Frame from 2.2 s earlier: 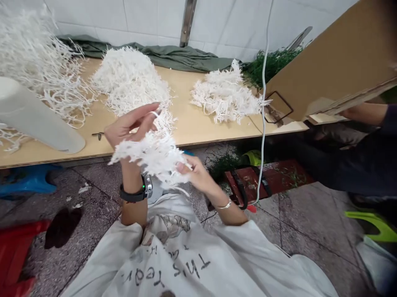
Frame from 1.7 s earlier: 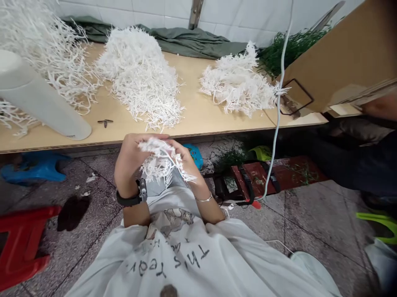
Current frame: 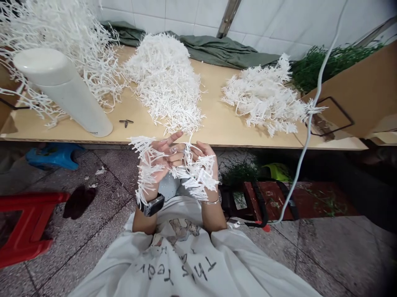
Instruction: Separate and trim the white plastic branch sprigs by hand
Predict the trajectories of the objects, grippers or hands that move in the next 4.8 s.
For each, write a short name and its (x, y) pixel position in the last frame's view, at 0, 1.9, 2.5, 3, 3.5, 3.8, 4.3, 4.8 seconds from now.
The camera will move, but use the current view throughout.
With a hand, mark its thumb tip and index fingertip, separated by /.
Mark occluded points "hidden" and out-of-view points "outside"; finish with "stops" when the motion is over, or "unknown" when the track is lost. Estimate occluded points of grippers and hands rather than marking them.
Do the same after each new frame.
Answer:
white plastic branch sprig: (180, 167) (172, 156) (183, 161) (191, 169) (192, 170) (197, 174) (199, 180) (177, 170)
left hand: (167, 137)/(178, 134) (160, 145)/(160, 142) (161, 144)/(161, 142) (150, 137)/(154, 136) (172, 153)/(172, 150) (175, 155)/(179, 154) (175, 167)/(181, 160) (155, 131)/(162, 138)
right hand: (197, 138)/(200, 155) (198, 156)/(203, 168) (225, 158)/(205, 159) (246, 181)/(219, 182) (260, 157)/(254, 167) (294, 159)/(266, 173) unknown

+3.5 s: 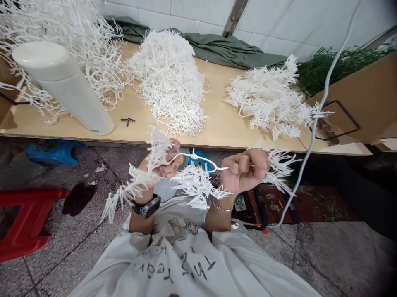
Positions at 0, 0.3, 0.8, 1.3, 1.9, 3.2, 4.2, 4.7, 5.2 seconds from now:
white plastic branch sprig: (195, 173) (202, 177) (204, 185) (180, 172) (157, 170) (186, 187) (215, 164) (202, 169) (198, 177)
left hand: (176, 155)/(176, 151) (179, 158)/(184, 157) (179, 169)/(185, 163) (159, 132)/(166, 140) (162, 130)/(176, 143) (172, 157)/(194, 192) (178, 150)/(191, 142) (172, 137)/(188, 144) (172, 150)/(181, 167)
right hand: (268, 162)/(261, 172) (305, 166)/(274, 179) unknown

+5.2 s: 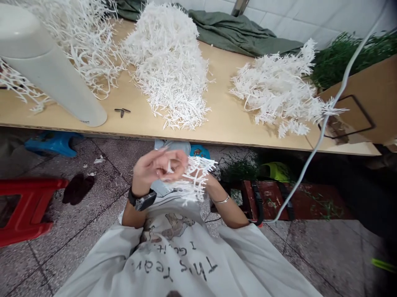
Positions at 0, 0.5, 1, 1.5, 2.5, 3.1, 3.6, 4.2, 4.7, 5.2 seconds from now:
white plastic branch sprig: (194, 177) (195, 148) (186, 171) (183, 178) (188, 168) (176, 174) (185, 167) (203, 175) (191, 165) (197, 174)
left hand: (166, 146)/(176, 166) (151, 129)/(157, 133) (174, 170)/(197, 163) (171, 157)/(196, 142) (186, 165)/(196, 151) (131, 150)/(141, 130) (154, 156)/(155, 129) (200, 171)/(204, 167) (175, 153)/(176, 153) (185, 169)/(190, 170)

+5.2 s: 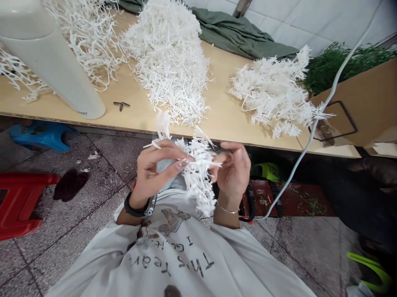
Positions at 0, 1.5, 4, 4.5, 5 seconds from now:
white plastic branch sprig: (197, 167) (194, 173) (182, 152) (194, 156) (193, 150)
left hand: (187, 161)/(191, 162) (191, 160)/(187, 120) (180, 138)/(184, 139) (197, 150)/(200, 155) (200, 157)/(198, 153)
right hand: (239, 153)/(217, 150) (228, 203)/(223, 199) (153, 186)/(158, 172) (154, 180)/(162, 172) (156, 179)/(166, 174)

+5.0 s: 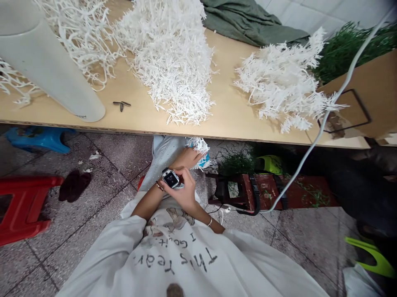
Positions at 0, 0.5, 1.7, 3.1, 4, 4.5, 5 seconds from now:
white plastic branch sprig: (198, 148) (199, 151) (199, 157) (204, 139) (197, 156) (203, 175) (168, 163)
small white plastic sprig tip: hidden hidden hidden hidden hidden (228, 154) (274, 141)
left hand: (206, 155)/(203, 151) (198, 154)/(194, 152) (204, 169)/(198, 176) (198, 146)/(189, 117) (201, 153)/(200, 156) (214, 153)/(199, 170) (193, 132)/(190, 163)
right hand: (162, 181)/(173, 176) (162, 177)/(172, 173) (220, 152)/(224, 138) (202, 147)/(221, 118) (212, 140)/(201, 148) (241, 137)/(229, 163) (276, 129)/(255, 155)

